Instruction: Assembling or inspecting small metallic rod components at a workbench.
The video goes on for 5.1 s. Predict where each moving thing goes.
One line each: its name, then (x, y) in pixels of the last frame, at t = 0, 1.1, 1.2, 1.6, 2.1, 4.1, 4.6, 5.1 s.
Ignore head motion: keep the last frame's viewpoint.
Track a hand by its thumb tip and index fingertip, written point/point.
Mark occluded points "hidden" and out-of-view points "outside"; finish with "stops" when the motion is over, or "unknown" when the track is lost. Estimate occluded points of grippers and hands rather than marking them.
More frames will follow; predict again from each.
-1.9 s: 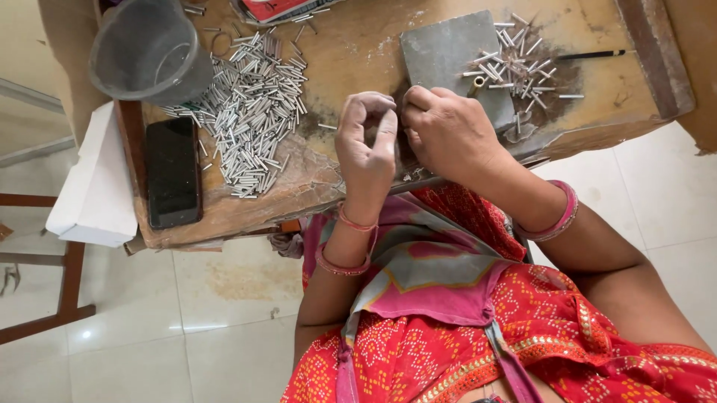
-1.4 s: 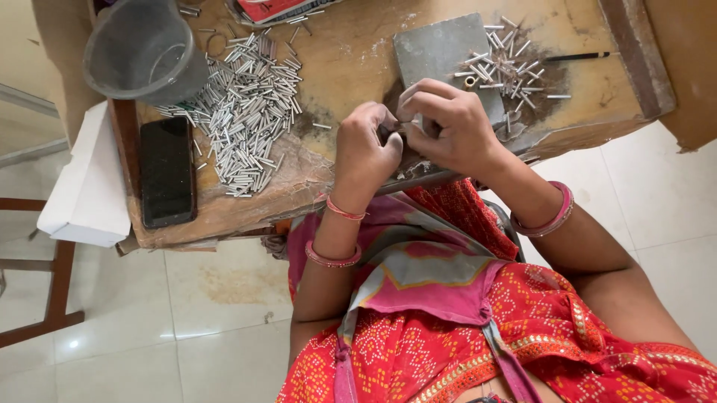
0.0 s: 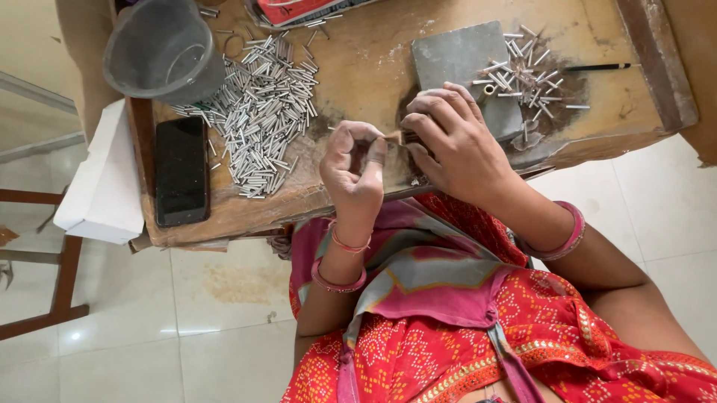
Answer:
small silver metal tube: (333, 128) (424, 152) (434, 154) hidden hidden hidden hidden hidden
tuft of brown bristles: (393, 137) (429, 146) (431, 147) (438, 150) (448, 155) hidden hidden hidden
left hand: (382, 139)/(376, 140) (421, 142)/(420, 135) (429, 147)/(426, 137) (433, 157)/(434, 152) (436, 159)/(428, 156) (439, 128)/(438, 128) (452, 118)/(445, 106) (483, 131)/(478, 138)
right hand: (412, 148)/(409, 124) (441, 149)/(439, 145) (454, 142)/(447, 142) (453, 151)/(442, 147) (469, 160)/(469, 157) unknown

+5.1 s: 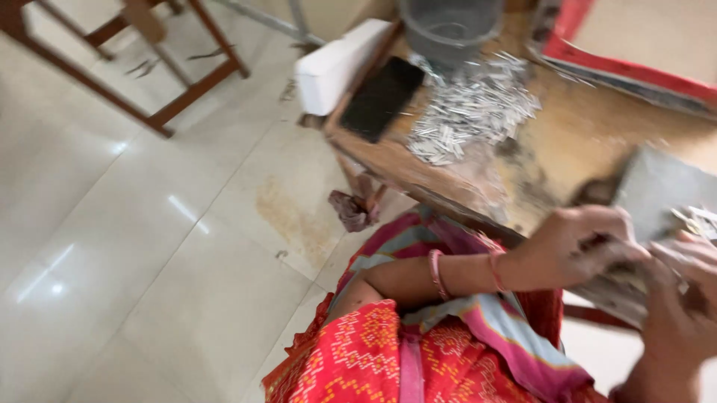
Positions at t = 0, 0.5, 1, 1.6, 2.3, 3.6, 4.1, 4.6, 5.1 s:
left hand: (638, 254)/(624, 256) (608, 264)/(609, 220) (574, 179)/(590, 179) (551, 234)/(562, 223) (513, 185)/(516, 176) (557, 266)/(555, 269) (446, 176)/(448, 172) (593, 268)/(608, 265) (576, 277)/(599, 273)

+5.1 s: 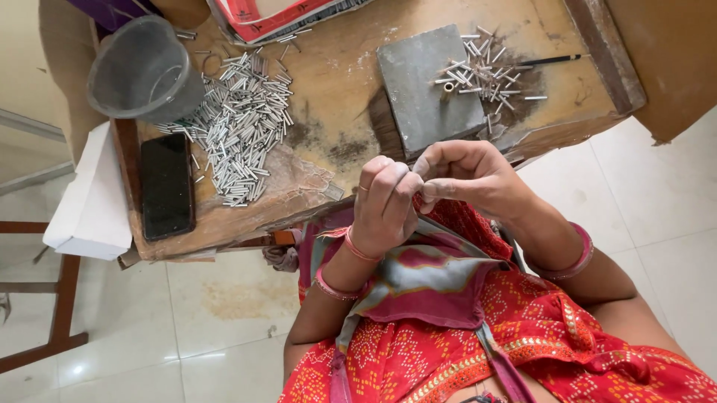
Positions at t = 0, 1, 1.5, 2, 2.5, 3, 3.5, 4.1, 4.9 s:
small silver metal tube: hidden (429, 179) (427, 173) (430, 175) (434, 177) (430, 161) hidden hidden hidden
left hand: (411, 185)/(415, 172) (426, 186)/(414, 184) (424, 177)/(410, 175) (426, 177)/(416, 176) (426, 177)/(421, 182) (426, 162)/(416, 167) (383, 113)/(376, 98) (355, 97)/(373, 83) (380, 144)/(376, 133)
right hand: (434, 184)/(422, 174) (444, 180)/(445, 175) (443, 177)/(437, 156) (441, 175)/(440, 165) (441, 177)/(443, 170) (433, 161)/(437, 155) (465, 105)/(474, 97) (392, 158)/(388, 150) (391, 140)/(390, 131)

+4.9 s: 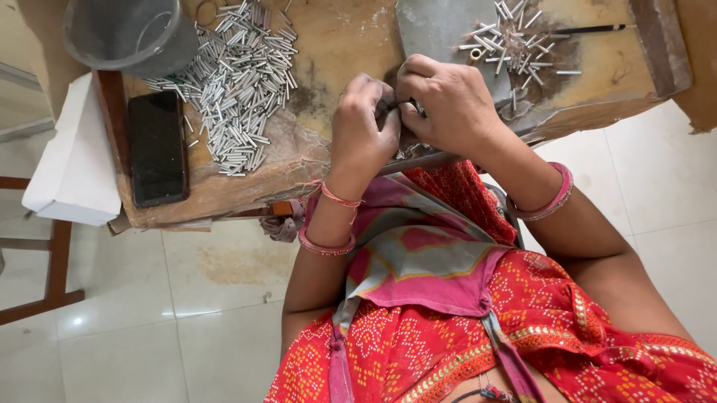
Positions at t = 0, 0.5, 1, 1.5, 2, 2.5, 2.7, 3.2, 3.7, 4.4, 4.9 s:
small silver metal tube: hidden hidden hidden hidden (320, 103) (320, 103) hidden hidden hidden (450, 143) (449, 136)
left hand: (392, 110)/(389, 97) (410, 122)/(406, 90) (416, 132)/(411, 129) (283, 107)/(284, 92) (305, 97)/(307, 90) (320, 99)/(331, 84) (351, 103)/(365, 90) (426, 126)/(429, 117) (436, 143)/(440, 132) (443, 149)/(429, 145) (447, 145)/(433, 142)
right hand: (405, 106)/(404, 96) (431, 114)/(427, 108) (424, 141)/(429, 118) (433, 142)/(436, 133) (433, 140)/(435, 131) (434, 140)/(438, 132) (436, 141)/(440, 133) (452, 124)/(445, 121) (455, 146)/(444, 134) (472, 140)/(469, 137) (462, 140)/(459, 126)

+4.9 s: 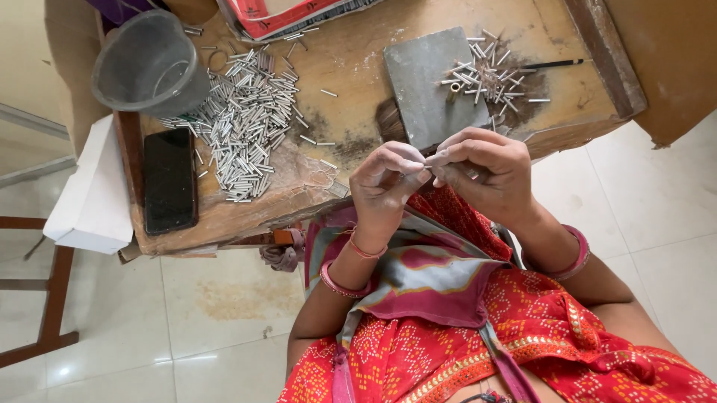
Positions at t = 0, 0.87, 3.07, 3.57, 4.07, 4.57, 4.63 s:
left hand: (427, 174)/(414, 172) (437, 166)/(431, 165) (465, 146)/(463, 153) (378, 142)/(372, 122) (344, 106)/(363, 98) (377, 147)/(375, 136) (378, 145)/(375, 137)
right hand: (439, 169)/(435, 158) (465, 158)/(469, 157) (485, 172)/(482, 169) (461, 126)/(466, 123) (388, 145)/(385, 134) stops

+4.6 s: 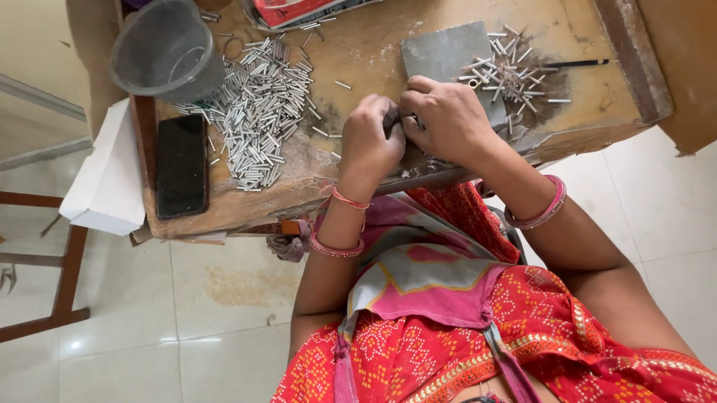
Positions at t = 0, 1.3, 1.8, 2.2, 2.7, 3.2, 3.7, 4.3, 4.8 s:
small silver metal tube: (335, 137) (335, 137) (335, 137) hidden hidden hidden (427, 151) (446, 171) (444, 163)
tuft of brown bristles: hidden (390, 136) (395, 143) hidden hidden hidden (444, 156) (450, 170) hidden
left hand: (396, 125)/(394, 116) (375, 139)/(374, 141) (399, 142)/(397, 142) (363, 135)/(364, 133) (409, 137)/(411, 130) (425, 162)/(429, 156) (429, 158)/(431, 158) (442, 176)/(428, 171) (440, 167)/(426, 165)
right hand: (406, 120)/(408, 109) (440, 134)/(439, 127) (410, 160)/(405, 137) (425, 154)/(426, 143) (429, 151)/(430, 143) (451, 153)/(444, 148) (467, 170)/(463, 165) (465, 171)/(460, 166) (455, 169)/(454, 145)

